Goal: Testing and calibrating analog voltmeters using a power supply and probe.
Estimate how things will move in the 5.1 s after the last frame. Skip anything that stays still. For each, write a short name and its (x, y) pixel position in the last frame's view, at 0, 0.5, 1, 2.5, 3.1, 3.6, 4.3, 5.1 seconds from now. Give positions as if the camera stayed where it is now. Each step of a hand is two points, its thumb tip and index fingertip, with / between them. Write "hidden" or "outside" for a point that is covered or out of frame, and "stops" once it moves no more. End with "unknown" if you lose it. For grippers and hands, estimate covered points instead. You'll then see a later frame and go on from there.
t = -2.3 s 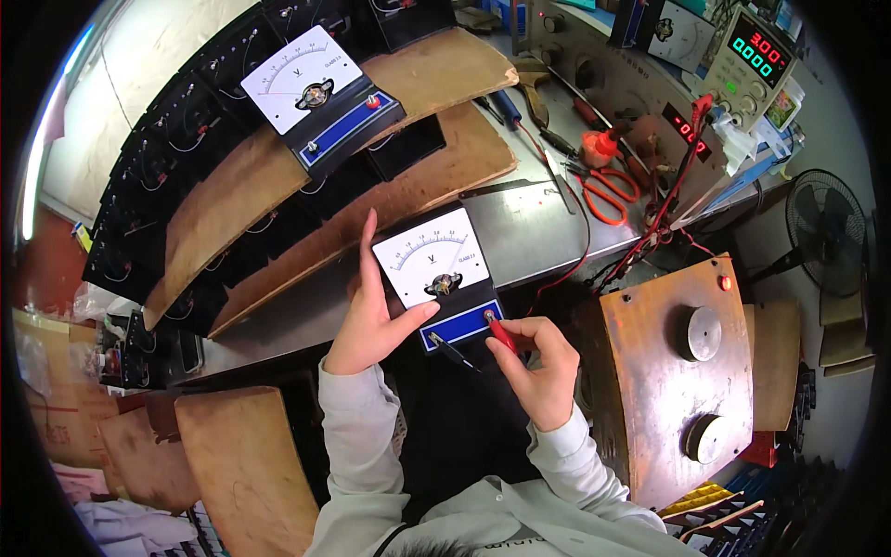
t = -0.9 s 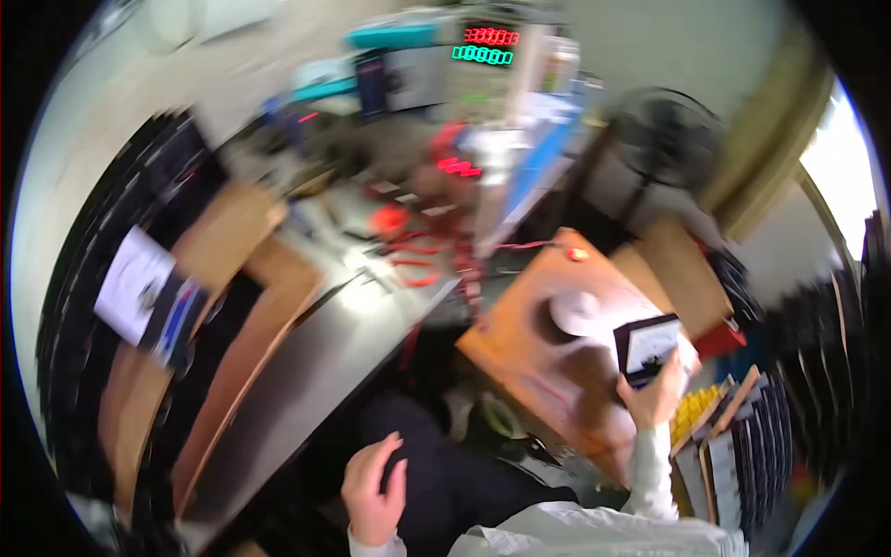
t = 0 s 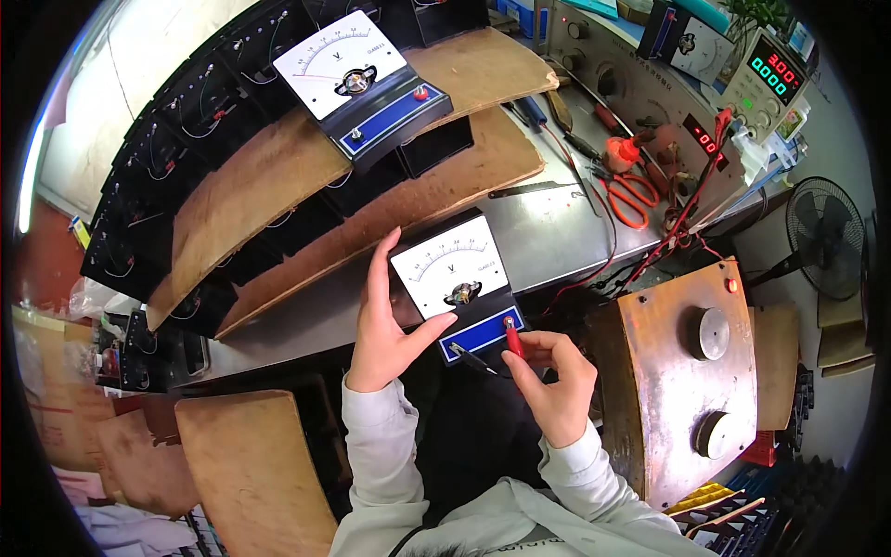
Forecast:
analog voltmeter: (457, 285) (461, 285) (459, 289) outside outside hidden hidden hidden
analog voltmeter: (359, 86) (359, 86) (359, 86) (359, 86) (359, 86) (358, 83) (455, 281) (452, 281)
red alligator clip probe: (514, 341) (516, 337) (516, 341) (528, 339) (580, 321) (568, 386) (523, 375) (533, 336)
black alligator clip probe: (472, 361) (472, 361) (472, 361) (496, 343) (524, 365) (548, 384) (490, 362) (459, 358)
left hand: (449, 318)/(395, 230) (454, 315)/(396, 228) (453, 318)/(391, 232) outside (268, 537)/(257, 516) (345, 120)/(261, 69) (450, 313)/(396, 229) (448, 314)/(391, 227)
right hand: (505, 357)/(526, 334) (512, 353)/(525, 337) (516, 352)/(529, 338) (504, 340)/(520, 339) (562, 313)/(568, 318) (545, 386)/(556, 374) (497, 367)/(514, 358) (526, 339)/(543, 334)

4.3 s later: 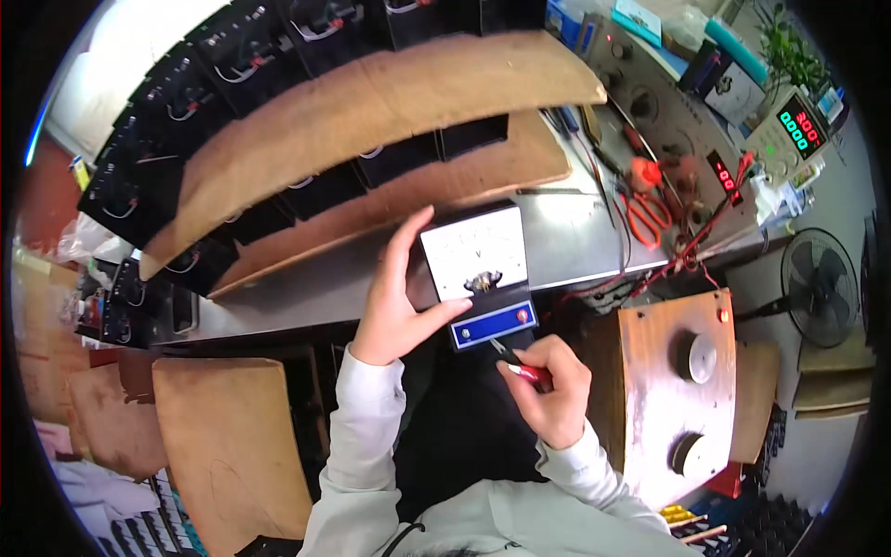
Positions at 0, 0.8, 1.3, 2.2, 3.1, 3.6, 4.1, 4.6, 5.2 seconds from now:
analog voltmeter: (480, 274) (478, 274) (469, 271) (697, 451) (698, 448) (697, 444) (714, 446) (494, 272) (495, 273)
red alligator clip probe: (530, 375) (545, 338) (524, 330) hidden hidden hidden hidden hidden (542, 336)
black alligator clip probe: (508, 356) (489, 347) stops
left hand: (468, 305)/(429, 214) (467, 305)/(425, 211) (457, 305)/(418, 210) (572, 415)/(576, 415) (516, 458)/(536, 431) (517, 454)/(535, 424) (502, 430)/(506, 397) (493, 312)/(449, 224) (480, 304)/(447, 206)
right hand: (506, 364)/(524, 357) (537, 341)/(555, 337) (536, 339)/(558, 309) (679, 446)/(711, 475) (680, 439)/(713, 473) (677, 438)/(711, 463) (693, 445)/(727, 462) (483, 329)/(556, 254) (533, 345)/(551, 335)

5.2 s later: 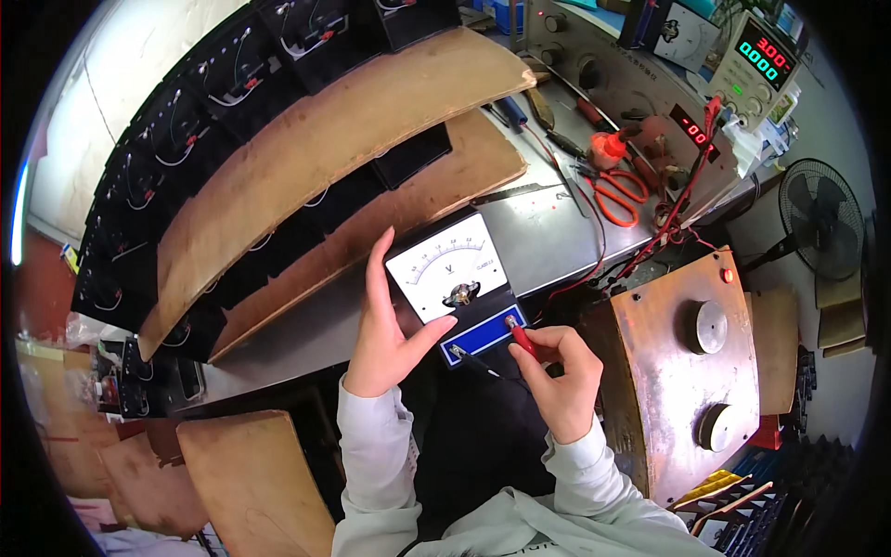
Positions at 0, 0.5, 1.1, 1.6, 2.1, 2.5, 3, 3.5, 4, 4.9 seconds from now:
analog voltmeter: (457, 285) (453, 283) (474, 291) (278, 555) outside outside stops
analog voltmeter: (114, 295) (114, 295) (114, 295) (114, 295) (114, 295) (114, 295) (322, 279) (465, 264) (471, 268) (460, 267)
red alligator clip probe: (522, 338) (528, 331) (558, 358) (509, 385) (540, 363) (540, 395) (560, 395) (580, 395) (498, 359) (535, 320)
black alligator clip probe: (473, 362) (473, 362) (464, 396) (458, 416) (490, 415) (517, 412) (537, 399) (557, 384) (468, 345) (481, 346)
left hand: (450, 319)/(391, 228) (453, 316)/(374, 232) (467, 325)/(392, 250) (297, 552)/(227, 544) outside/(239, 544) (108, 303)/(79, 255) (313, 368)/(321, 345) (459, 301)/(385, 237) (462, 306)/(399, 212) (464, 302)/(399, 209)
right hand: (515, 350)/(532, 335) (518, 339)/(536, 328) (554, 362)/(554, 345) (490, 389)/(496, 383) (520, 361)/(529, 358) (525, 391)/(528, 381) (566, 393)/(574, 383) (551, 391)/(566, 382) (478, 360)/(494, 347) (560, 341)/(572, 304)

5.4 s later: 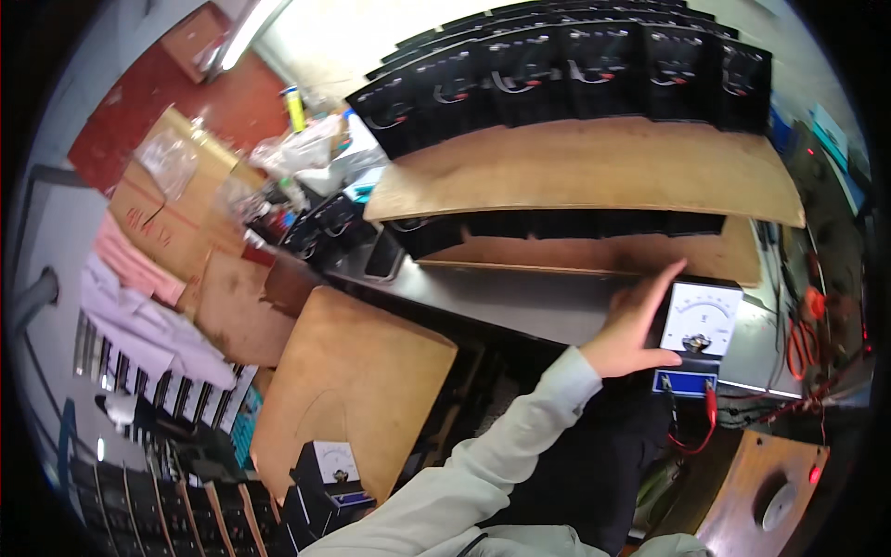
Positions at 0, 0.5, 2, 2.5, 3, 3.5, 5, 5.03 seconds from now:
analog voltmeter: (696, 334) (700, 326) outside outside outside outside (649, 335) (650, 333)
red alligator clip probe: (711, 405) (711, 405) hidden hidden hidden hidden (672, 407) (672, 406)
left hand: (671, 365)/(673, 262) (671, 357)/(675, 255) (624, 523)/(658, 503) (644, 504)/(637, 504) (599, 510)/(626, 496) (594, 501)/(618, 482) (638, 358)/(633, 246) (638, 359)/(634, 246)

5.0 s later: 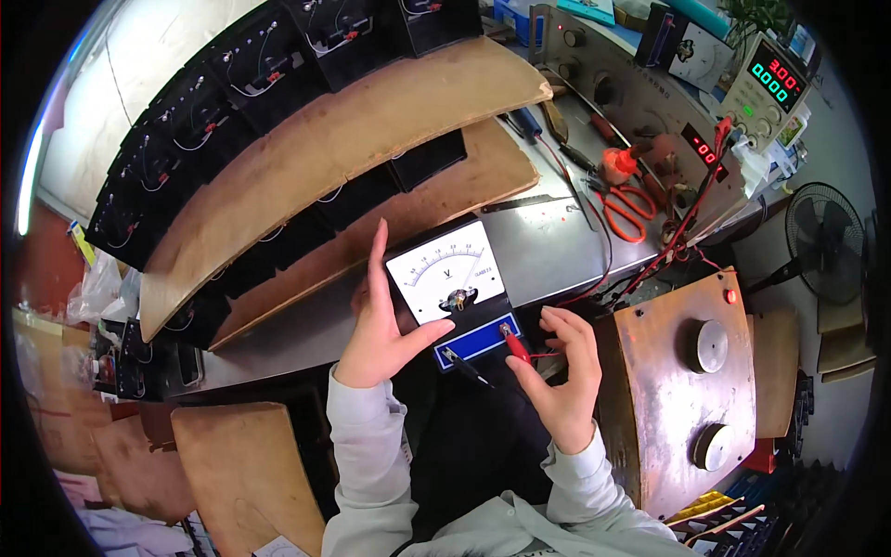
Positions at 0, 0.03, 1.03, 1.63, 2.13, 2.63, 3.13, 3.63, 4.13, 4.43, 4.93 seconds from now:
analog voltmeter: (454, 290) (453, 288) (723, 429) (721, 428) (723, 430) (721, 401) (449, 287) (452, 291) (450, 296) (467, 315) (189, 520)
red alligator clip probe: (517, 347) (515, 347) hidden hidden hidden hidden hidden (507, 349) (519, 349) (541, 385) (510, 397)
black alligator clip probe: (465, 369) (465, 369) (465, 369) (465, 369) (465, 369) (465, 369) (465, 369) (465, 369) (465, 369) (511, 390) (477, 400)
left hand: (450, 321)/(379, 219) (450, 322)/(381, 218) (563, 433)/(586, 400) (532, 458)/(552, 427) (527, 455)/(541, 419) (531, 429)/(536, 391) (456, 326)/(380, 239) (448, 329)/(378, 236) (453, 327)/(386, 232) (456, 358)/(379, 316) (220, 552)/(174, 526)
right hand: (510, 362)/(545, 309) (509, 365)/(546, 310) (702, 429)/(740, 453) (700, 428)/(740, 452) (700, 432)/(738, 446) (685, 417)/(739, 413) (473, 362)/(511, 267) (496, 366)/(520, 340) (518, 355)/(531, 346) (531, 391)/(537, 385) (487, 403)/(491, 390)

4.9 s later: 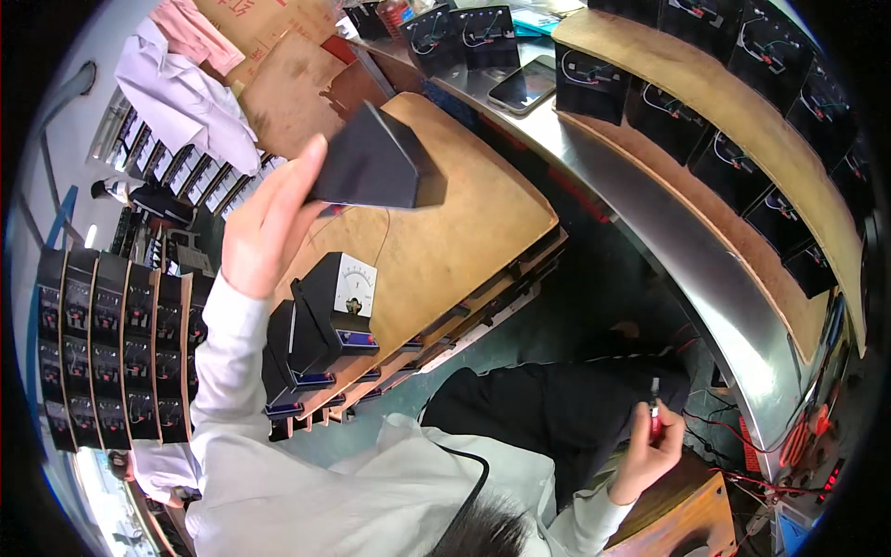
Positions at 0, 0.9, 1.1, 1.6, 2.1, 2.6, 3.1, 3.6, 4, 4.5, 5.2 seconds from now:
analog voltmeter: (373, 163) (384, 291) (384, 291) (384, 291) (384, 291) (384, 291) (384, 291) (384, 291) (384, 291) (384, 291) hidden
analog voltmeter: outside outside outside outside (743, 52) (744, 278) (753, 322) (751, 337) (740, 332) (740, 321) outside
analog voltmeter: (726, 20) (726, 20) outside outside (818, 132) (818, 132) (818, 132) (818, 132) (818, 132) (818, 132) hidden
analog voltmeter: (795, 78) (795, 78) (795, 78) (730, 55) hidden hidden hidden hidden hidden hidden hidden
red alligator clip probe: (656, 425) (660, 438) (658, 440) (631, 485) (633, 466) (639, 467) (674, 448) (703, 404) (722, 424) (725, 398) hidden
black alligator clip probe: (654, 401) (665, 424) (663, 425) (639, 475) (644, 453) (653, 452) (689, 425) (717, 375) (716, 378) (716, 378) hidden
left hand: (315, 214)/(319, 146) (559, 59)/outside (706, 26)/outside (684, 33)/outside unknown
right hand: (641, 407)/(653, 405) (659, 419)/(666, 419) (656, 426)/(665, 427) (633, 474)/(640, 475) (629, 454)/(640, 458) (635, 446)/(650, 453) (669, 424)/(677, 434) (690, 380)/(706, 390) (716, 415)/(724, 426) (713, 403)/(731, 405) (624, 545)/outside

